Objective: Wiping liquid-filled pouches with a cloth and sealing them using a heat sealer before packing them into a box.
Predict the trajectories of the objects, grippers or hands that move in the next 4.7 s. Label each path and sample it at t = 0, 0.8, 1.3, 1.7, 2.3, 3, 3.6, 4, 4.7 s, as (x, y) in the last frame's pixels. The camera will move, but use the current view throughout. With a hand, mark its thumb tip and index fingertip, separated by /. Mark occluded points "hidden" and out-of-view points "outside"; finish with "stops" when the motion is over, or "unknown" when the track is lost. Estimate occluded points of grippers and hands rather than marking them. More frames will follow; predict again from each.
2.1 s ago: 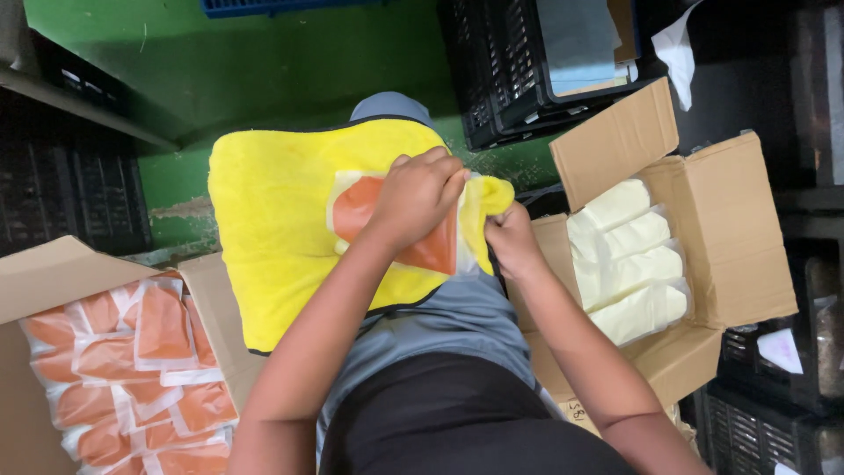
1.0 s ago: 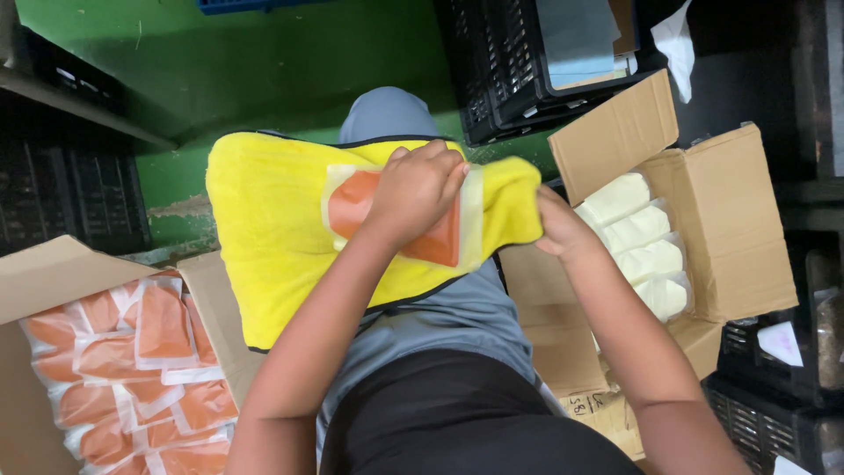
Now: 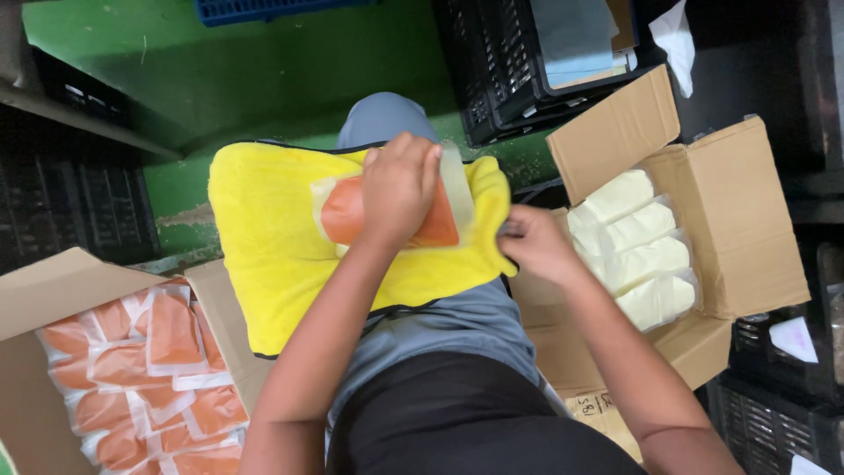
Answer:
clear pouch with orange contents: (392, 205) (372, 234) (390, 126) outside outside outside outside outside outside
yellow cloth with black trim: (323, 240) (408, 181) stops
left hand: (441, 151)/(431, 162) (349, 265)/(353, 192) (412, 181)/(371, 132) outside outside outside outside outside outside
right hand: (485, 243)/(479, 216) (426, 221)/(423, 224) outside/(419, 8) unknown

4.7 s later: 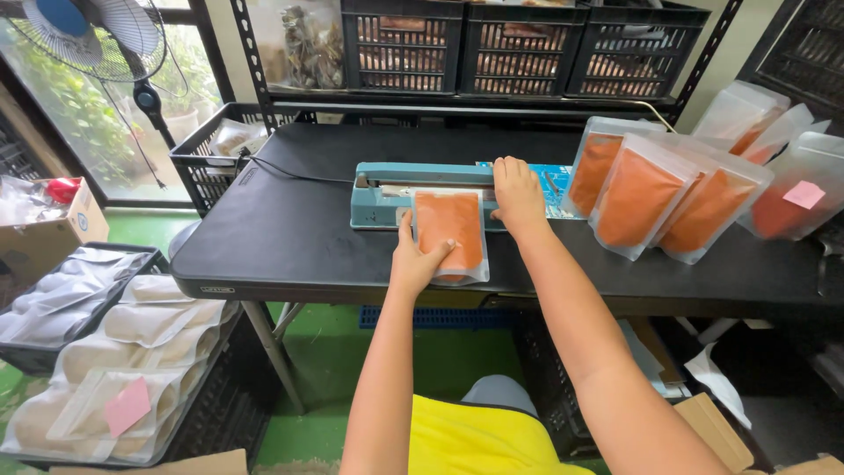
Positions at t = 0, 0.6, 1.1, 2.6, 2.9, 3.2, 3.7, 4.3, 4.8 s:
clear pouch with orange contents: (450, 235) (451, 235) (451, 235) (516, 237) (602, 234) (681, 224) (687, 213) stops
left hand: (454, 242)/(408, 212) (455, 243)/(409, 212) (456, 243)/(411, 213) (513, 269)/(492, 230) (584, 266)/(571, 232) (650, 288)/(642, 257) (670, 290)/(667, 253) (642, 280)/(642, 251) (460, 310)/(462, 284)
right hand: (497, 215)/(498, 162) (500, 216)/(500, 167) (501, 213)/(502, 169) (540, 178)/(545, 158) (627, 183)/(623, 185) (708, 187)/(694, 187) (732, 177)/(710, 177) (714, 198)/(708, 154) (487, 253)/(479, 230)

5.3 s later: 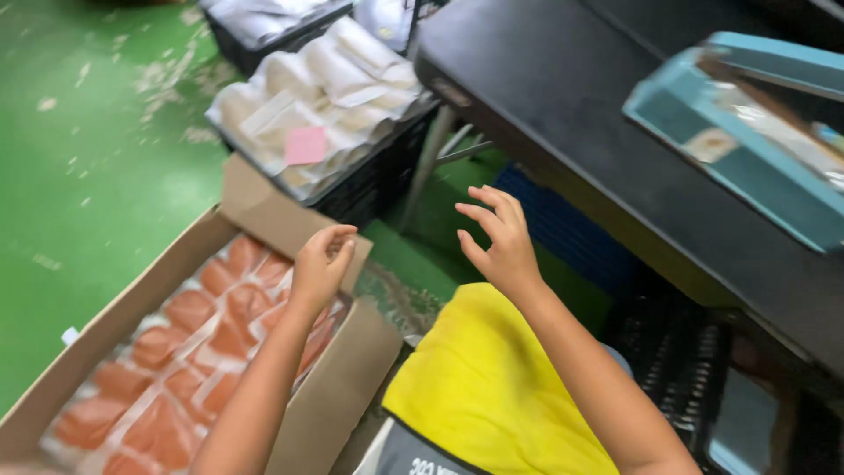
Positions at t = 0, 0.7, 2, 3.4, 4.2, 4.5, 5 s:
clear pouch with orange contents: hidden (273, 316) (289, 304) (630, 390) (583, 419) (582, 423) (591, 422)
yellow cloth with black trim: (494, 389) (494, 389) (494, 389) (453, 378) (427, 368) (436, 368) (427, 366)
left hand: (352, 243)/(356, 229) (288, 360)/(279, 357) (310, 305)/(316, 299) (632, 419)/(608, 425) outside outside outside
right hand: (462, 230)/(459, 208) (330, 316)/(316, 300) (323, 309)/(307, 286) (616, 457)/outside outside outside outside

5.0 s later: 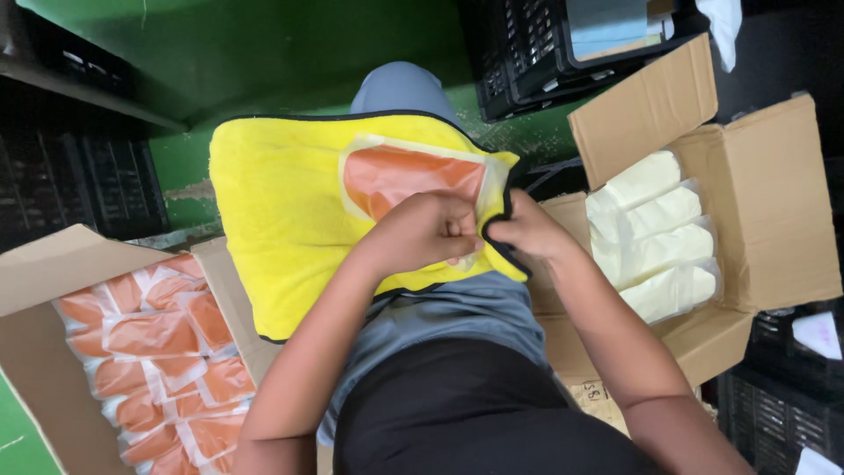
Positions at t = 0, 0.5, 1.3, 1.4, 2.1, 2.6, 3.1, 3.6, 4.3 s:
clear pouch with orange contents: (415, 185) (414, 195) (412, 207) (409, 209) (403, 215) (402, 209) (402, 210) (404, 209) (303, 102)
yellow cloth with black trim: (332, 218) (332, 217) (327, 215) (327, 216) (320, 215) (320, 214) (322, 212) (324, 211) (374, 216)
left hand: (477, 251)/(463, 248) (496, 227)/(484, 227) (488, 161)/(473, 147) (478, 164)/(462, 175) (474, 160)/(452, 178) (470, 150)/(447, 169) (468, 151)/(450, 169) (470, 149)/(455, 164) (310, 138)/(285, 166)
right hand: (487, 235)/(474, 213) (506, 175)/(497, 180) (502, 188)/(492, 170) (498, 182)/(486, 166) (480, 191)/(478, 167) (490, 172)/(475, 169) (490, 194)/(486, 169) (483, 171)/(474, 153) (517, 191)/(512, 176)

